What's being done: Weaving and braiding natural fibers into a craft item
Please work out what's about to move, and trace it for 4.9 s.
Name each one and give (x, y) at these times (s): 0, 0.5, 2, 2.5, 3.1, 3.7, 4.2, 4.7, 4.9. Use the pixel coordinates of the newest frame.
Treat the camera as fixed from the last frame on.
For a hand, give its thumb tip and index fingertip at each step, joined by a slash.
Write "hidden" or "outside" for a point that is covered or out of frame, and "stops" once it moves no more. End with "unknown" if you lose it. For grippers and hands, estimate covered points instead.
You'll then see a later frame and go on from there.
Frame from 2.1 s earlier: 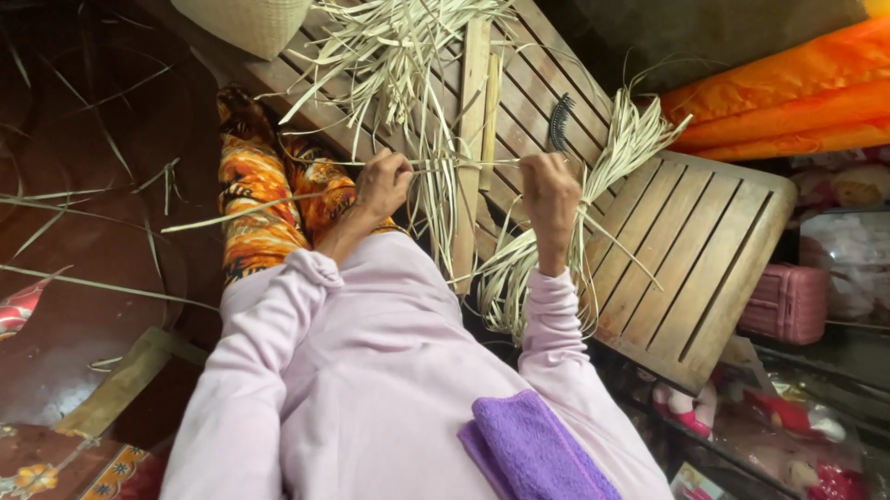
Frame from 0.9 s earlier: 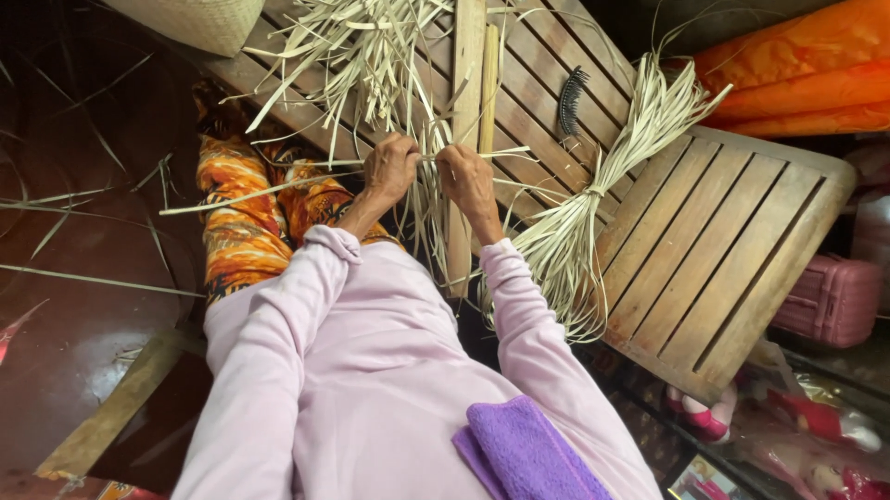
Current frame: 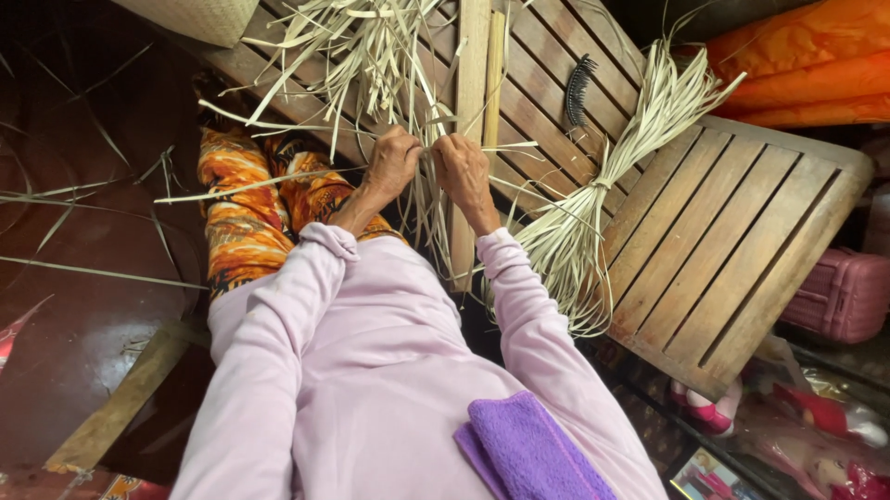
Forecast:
left hand: (420, 148)/(421, 146) (420, 150)/(421, 149) (428, 153)/(425, 152) (430, 156)/(425, 153) (431, 148)/(428, 149) stops
right hand: (435, 149)/(438, 153) (426, 147)/(422, 138) (436, 147)/(435, 159) (447, 144)/(440, 139) (436, 157)/(433, 158) (441, 157)/(445, 162) (446, 140)/(446, 154) (445, 147)/(448, 137) (448, 156)/(446, 155)

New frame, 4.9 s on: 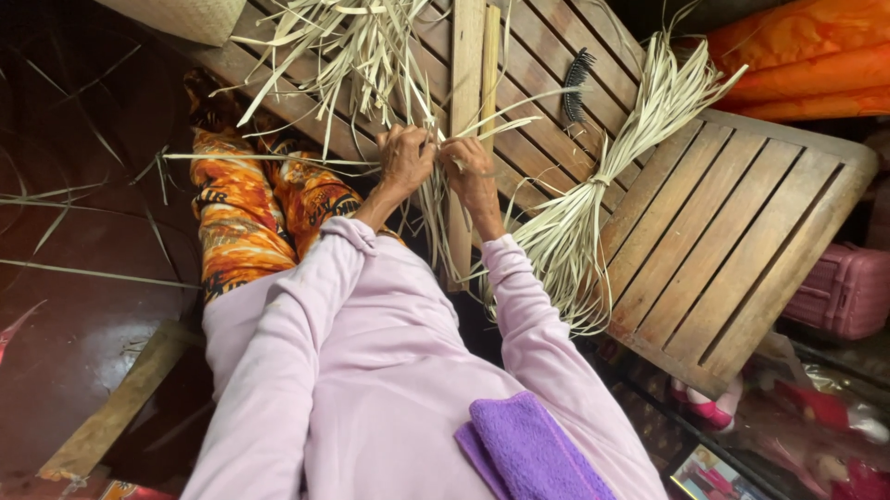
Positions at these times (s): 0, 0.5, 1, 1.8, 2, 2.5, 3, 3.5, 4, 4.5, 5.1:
left hand: (433, 145)/(430, 145) (438, 147)/(434, 144) (438, 150)/(437, 150) (439, 150)/(436, 147) (436, 149)/(439, 149) (442, 149)/(433, 150) (441, 146)/(429, 148) (441, 145)/(426, 137) (411, 161)/(406, 151) stops
right hand: (442, 155)/(441, 155) (442, 163)/(447, 160) (455, 143)/(456, 140) (442, 145)/(445, 140) (446, 151)/(449, 149) (443, 161)/(440, 160) (462, 155)/(460, 154) (442, 148)/(439, 143) (452, 153)/(451, 147) (416, 181)/(421, 183) (430, 154)/(424, 158)

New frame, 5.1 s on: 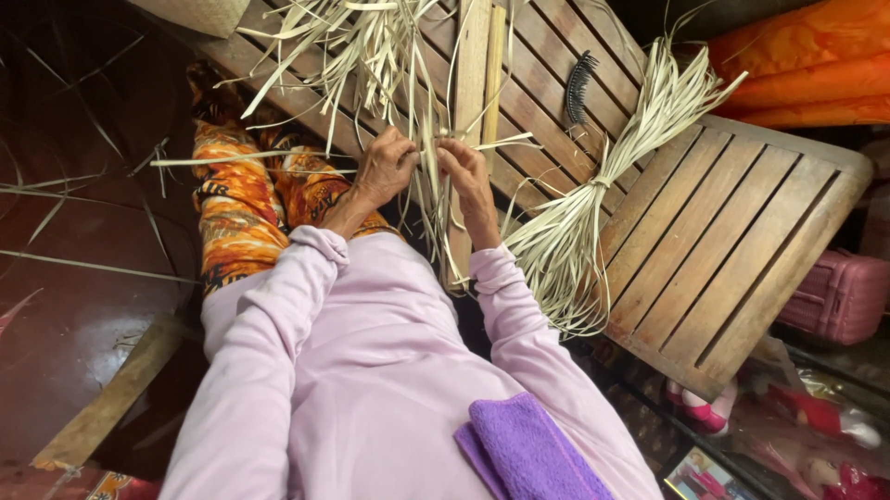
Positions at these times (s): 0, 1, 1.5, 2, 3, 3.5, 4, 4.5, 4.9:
partly woven bunch of pale fiber strips: (430, 156) (437, 146) (436, 136) (420, 131) (411, 129) (408, 133) (403, 143) (386, 164) (369, 185)
left hand: (419, 153)/(413, 153) (423, 142)/(416, 148) (427, 127)/(414, 129) (404, 113)/(398, 112) (424, 143)/(417, 158) (414, 103)/(400, 128) (432, 126)/(424, 111) (418, 137)/(413, 134) (338, 108)/(356, 132)
right hand: (433, 150)/(428, 155) (454, 204)/(459, 207) (439, 162)/(462, 130) (442, 187)/(411, 146) (411, 144)/(412, 146) (426, 173)/(430, 141) (432, 185)/(422, 146) (423, 213)/(410, 166) (406, 232)/(400, 206)

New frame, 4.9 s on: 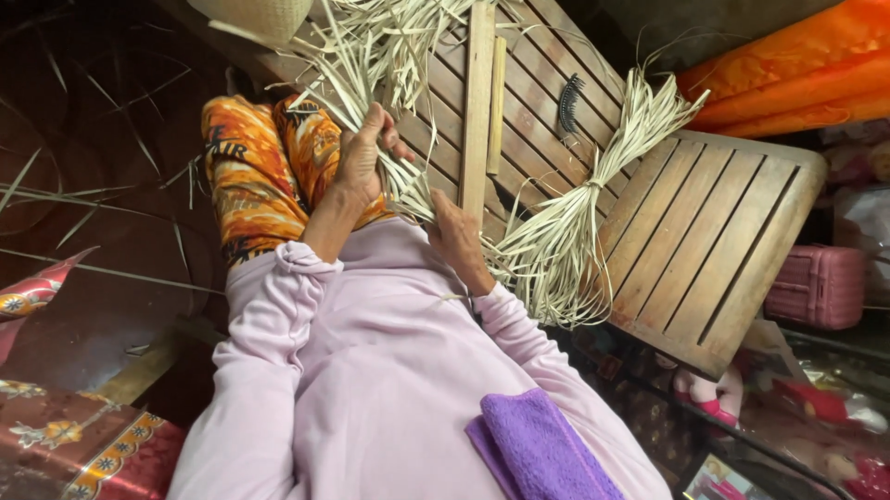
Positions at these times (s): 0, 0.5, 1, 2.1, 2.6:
partly woven bunch of pale fiber strips: (399, 172) (364, 190) (360, 195) stops
left hand: (381, 101)/(393, 123) (284, 97)/(312, 118) (283, 143)/(209, 119) (346, 192)/(332, 197) (346, 203)/(336, 212)
right hand: (427, 219)/(423, 194) (414, 231)/(408, 215) (402, 222)/(399, 213) (395, 230)/(389, 209) (391, 232)/(387, 201)

